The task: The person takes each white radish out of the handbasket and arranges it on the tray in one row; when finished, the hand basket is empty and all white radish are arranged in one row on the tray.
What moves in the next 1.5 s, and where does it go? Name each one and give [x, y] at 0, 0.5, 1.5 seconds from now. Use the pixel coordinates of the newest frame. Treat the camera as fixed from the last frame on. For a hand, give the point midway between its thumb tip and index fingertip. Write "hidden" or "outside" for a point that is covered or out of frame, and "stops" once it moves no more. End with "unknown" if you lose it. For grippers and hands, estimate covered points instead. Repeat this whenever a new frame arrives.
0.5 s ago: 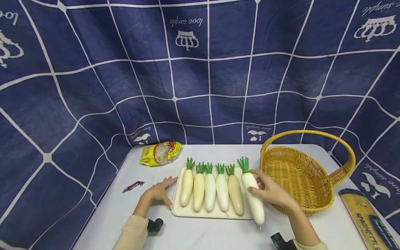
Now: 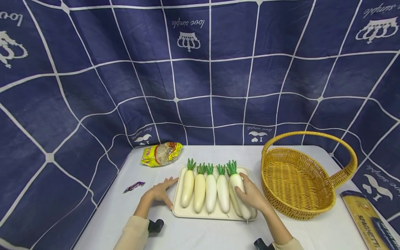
right hand: [237, 182] [244, 180] [244, 188]

